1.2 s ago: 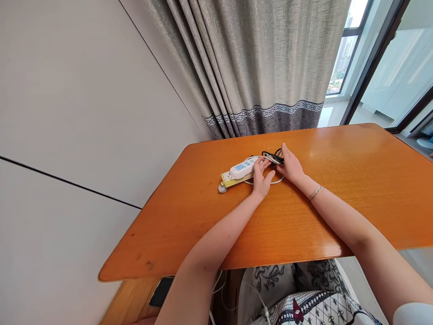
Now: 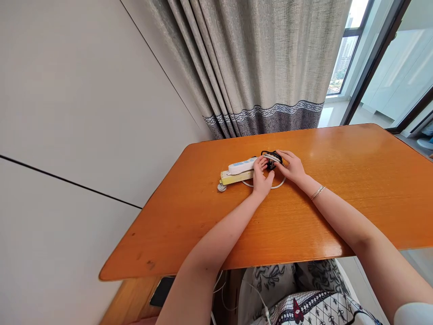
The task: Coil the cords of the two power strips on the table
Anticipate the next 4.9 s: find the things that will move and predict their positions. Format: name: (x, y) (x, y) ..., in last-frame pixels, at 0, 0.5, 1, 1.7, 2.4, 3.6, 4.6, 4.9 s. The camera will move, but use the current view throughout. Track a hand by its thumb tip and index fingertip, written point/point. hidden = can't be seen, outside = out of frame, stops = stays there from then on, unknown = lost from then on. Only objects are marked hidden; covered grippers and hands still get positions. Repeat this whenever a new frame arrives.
white power strip with white cord: (243, 166) (242, 166) (245, 166) (246, 167) (246, 167) (243, 165) (253, 155) (255, 156)
left hand: (274, 171)/(263, 157) (273, 171)/(266, 157) (278, 174)/(272, 159) (281, 177)/(281, 167) (275, 174)/(277, 166) (273, 170)/(271, 155) (263, 170)/(267, 163) (269, 174)/(268, 166)
right hand: (275, 163)/(273, 152) (274, 162)/(276, 158) (276, 159)/(276, 158) (281, 155)/(280, 156) (280, 156)/(282, 153) (278, 156)/(275, 148) (293, 147)/(300, 145) (293, 148)/(298, 145)

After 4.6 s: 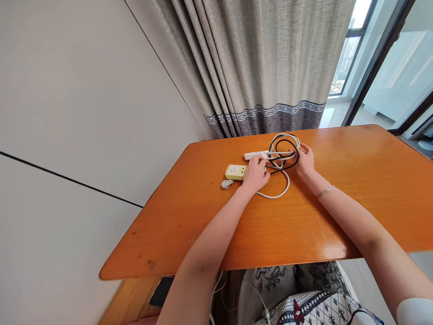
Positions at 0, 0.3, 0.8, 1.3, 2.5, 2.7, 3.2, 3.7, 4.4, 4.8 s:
yellowed power strip with black cord: (241, 172) (242, 173) (241, 174) (238, 157) (222, 168) (226, 169) (239, 176) (258, 186) (266, 197) (258, 196)
left hand: (265, 170)/(268, 163) (271, 175)/(270, 167) (271, 177)/(269, 177) (245, 149)/(242, 154) (179, 139)/(179, 159) (186, 139)/(185, 155) (223, 142)/(218, 150) (259, 156)/(252, 160) (276, 166)/(277, 169) (252, 150)/(256, 162)
right hand: (295, 147)/(302, 145) (295, 148)/(300, 145) (297, 150)/(299, 150) (301, 142)/(302, 150) (308, 129)/(302, 132) (324, 115)/(315, 118) (353, 116)/(345, 113) (286, 146)/(281, 159) (308, 120)/(305, 129) (342, 106)/(347, 110)

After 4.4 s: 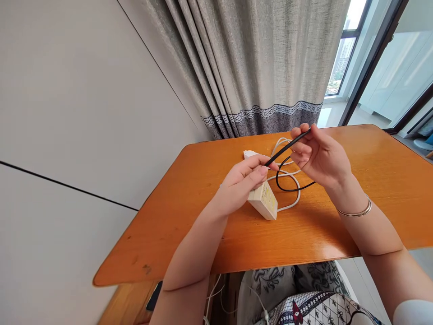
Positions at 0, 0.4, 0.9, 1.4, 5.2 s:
yellowed power strip with black cord: (262, 199) (255, 197) (251, 194) (245, 194) (225, 180)
left hand: (272, 167)/(274, 171) (248, 152)/(252, 164) (203, 138)/(215, 158) (152, 151)/(175, 159) (158, 146)/(166, 146)
right hand: (304, 120)/(300, 129) (337, 106)/(342, 110) (359, 107)/(365, 110) (374, 104)/(383, 107) (335, 163)/(339, 161)

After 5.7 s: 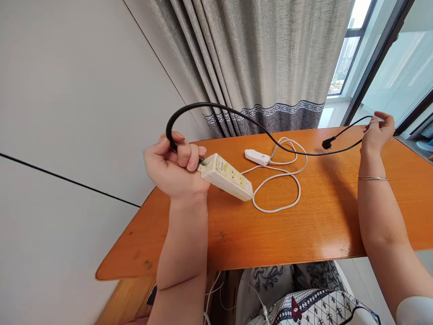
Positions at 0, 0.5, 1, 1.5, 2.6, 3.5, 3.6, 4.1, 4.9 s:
yellowed power strip with black cord: (228, 177) (230, 180) (240, 188) (252, 193) (252, 170) (274, 190) (276, 193) stops
left hand: (167, 137)/(177, 142) (180, 137)/(188, 143) (213, 132)/(217, 153) (250, 148)/(251, 159) (235, 107)/(241, 119) (284, 130)/(284, 151) (283, 128)/(283, 152) (284, 128)/(284, 154) (255, 116)/(254, 149)
right hand: (373, 121)/(371, 115) (344, 129)/(349, 125) (304, 129)/(295, 120) (284, 143)/(276, 147) (280, 169)/(281, 172) (293, 141)/(284, 134) (294, 140)/(285, 131) (295, 136)/(287, 128) (298, 133)/(282, 121)

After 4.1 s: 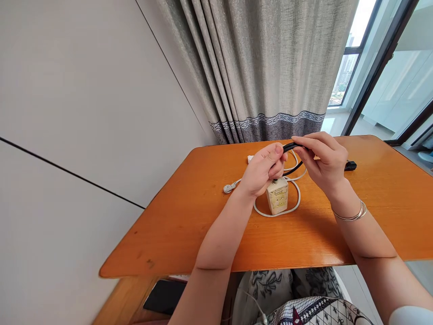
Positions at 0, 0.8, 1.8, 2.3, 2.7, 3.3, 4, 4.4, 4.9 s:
yellowed power strip with black cord: (277, 196) (277, 198) (262, 184) (275, 189) (276, 196) (282, 201) stops
left hand: (285, 140)/(284, 161) (261, 129)/(259, 156) (226, 119)/(240, 144) (264, 128)/(269, 157) (290, 144)/(285, 166) (278, 138)/(276, 162) (288, 139)/(289, 157) (281, 135)/(284, 158) (276, 137)/(274, 159)
right hand: (295, 146)/(288, 139) (298, 143)/(284, 133) (282, 165)/(276, 153) (280, 167)/(283, 170) (284, 171)/(289, 142) (299, 155)/(287, 147) (301, 153)/(285, 147) (297, 152)/(284, 145) (297, 149)/(284, 138)

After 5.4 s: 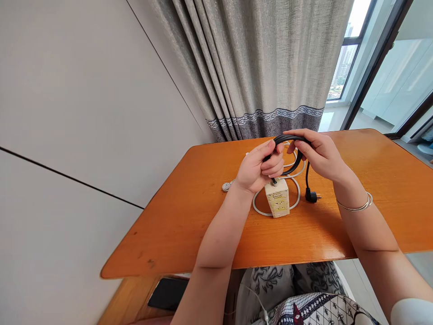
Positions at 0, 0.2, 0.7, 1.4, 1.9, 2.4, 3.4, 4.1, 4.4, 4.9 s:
yellowed power strip with black cord: (278, 198) (276, 198) (276, 199) (262, 179) (257, 181) (269, 190) (268, 197) (276, 199) stops
left hand: (274, 136)/(277, 153) (271, 138)/(276, 154) (274, 135)/(269, 158) (206, 116)/(226, 140) (224, 118)/(241, 142) (275, 134)/(273, 153) (285, 135)/(281, 165) (267, 124)/(273, 156) (276, 127)/(283, 154) (298, 150)/(289, 148)
right hand: (294, 142)/(280, 134) (291, 145)/(281, 136) (297, 136)/(284, 148) (278, 176)/(269, 169) (287, 158)/(275, 157) (283, 163)/(283, 164) (291, 151)/(300, 131) (298, 131)/(288, 149) (301, 126)/(298, 145) (302, 123)/(299, 141)

